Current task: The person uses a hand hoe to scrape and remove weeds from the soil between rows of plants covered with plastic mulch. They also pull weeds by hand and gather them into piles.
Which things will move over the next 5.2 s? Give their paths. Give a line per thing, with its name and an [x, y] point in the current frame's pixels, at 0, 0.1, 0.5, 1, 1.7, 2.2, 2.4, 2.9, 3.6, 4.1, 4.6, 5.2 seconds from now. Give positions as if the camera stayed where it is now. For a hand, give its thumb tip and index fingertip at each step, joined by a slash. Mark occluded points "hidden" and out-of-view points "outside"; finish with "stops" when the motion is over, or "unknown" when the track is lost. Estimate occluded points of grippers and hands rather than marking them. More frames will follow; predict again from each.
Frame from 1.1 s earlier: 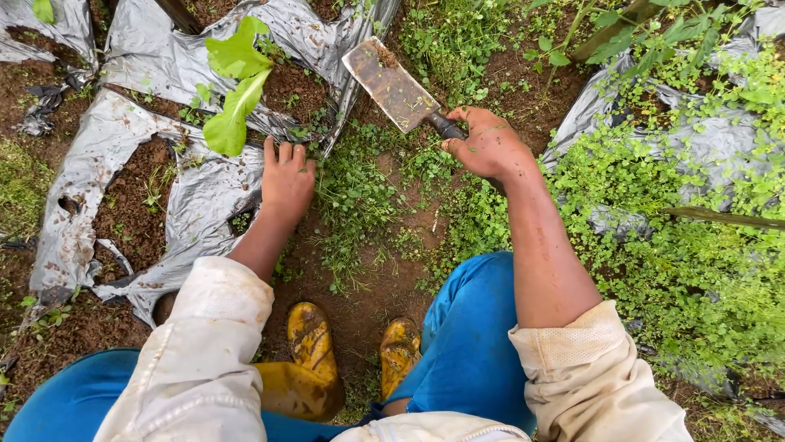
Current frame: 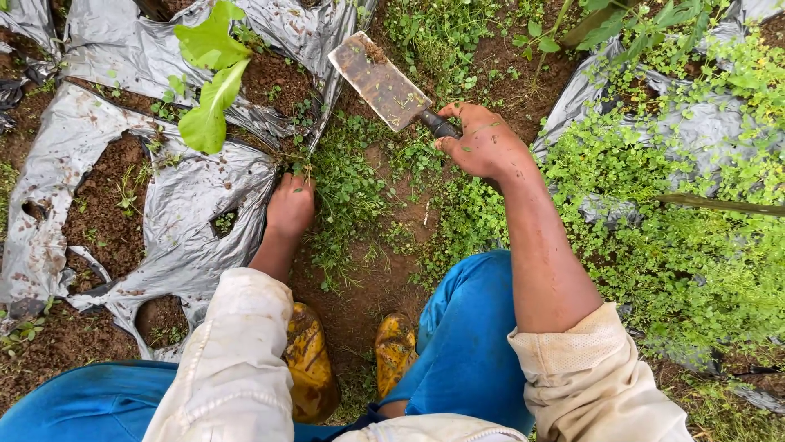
hand hoe with a rectangular metal blade and dark handle: [392, 90] [391, 90] [386, 93] [393, 96] [404, 90] [403, 80] [432, 112] [377, 174] [384, 157] [366, 211] [381, 190] [396, 214]
bunch of leafy green weeds: [348, 192] [350, 195] [356, 195] [358, 191] [372, 184] [388, 201] [383, 223] [365, 236] stops
left hand: [309, 189]/[309, 188] [326, 199]/[325, 201] [321, 205]/[333, 164] [316, 187]/[331, 171] [339, 172]/[348, 135] [355, 195]/[368, 188] [357, 227]/[361, 213] [343, 269]/[325, 269] [307, 197]/[301, 204] [296, 193]/[289, 197] [315, 193]/[297, 187] [361, 213]/[359, 216]
right hand: [444, 139]/[437, 116] [443, 137]/[438, 115] [445, 143]/[436, 118] [452, 148]/[443, 124] [462, 143]/[459, 123] [457, 137]/[461, 119] [460, 171]/[468, 157] [411, 218]/[401, 198] [409, 202]/[404, 190] [401, 236]/[400, 231] [412, 234]/[407, 218] [425, 259]/[421, 245]

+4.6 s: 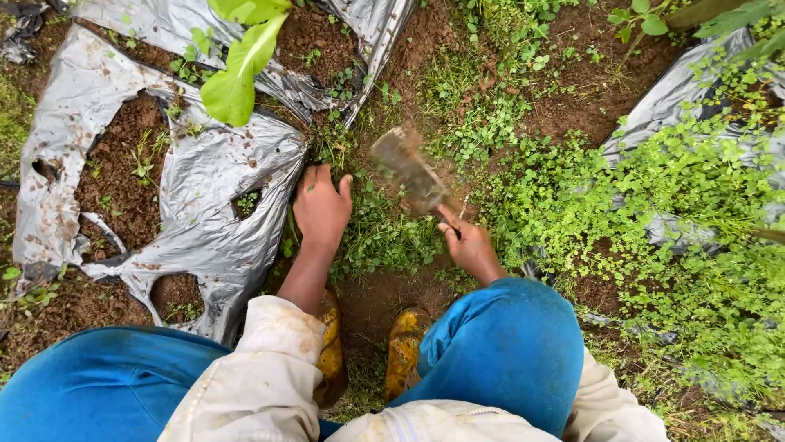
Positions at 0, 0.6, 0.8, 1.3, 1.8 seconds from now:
hand hoe with a rectangular metal blade and dark handle: [417, 178] [429, 206] [485, 216] [609, 293] [554, 344]
left hand: [345, 177]/[326, 167] [392, 202]/[389, 204] [398, 189]/[401, 180] [515, 222]/[528, 184] [497, 222]/[505, 212]
right hand: [445, 231]/[442, 212] [455, 259]/[452, 243] [495, 281]/[494, 273] [551, 333]/[551, 333] [512, 380]/[515, 377]

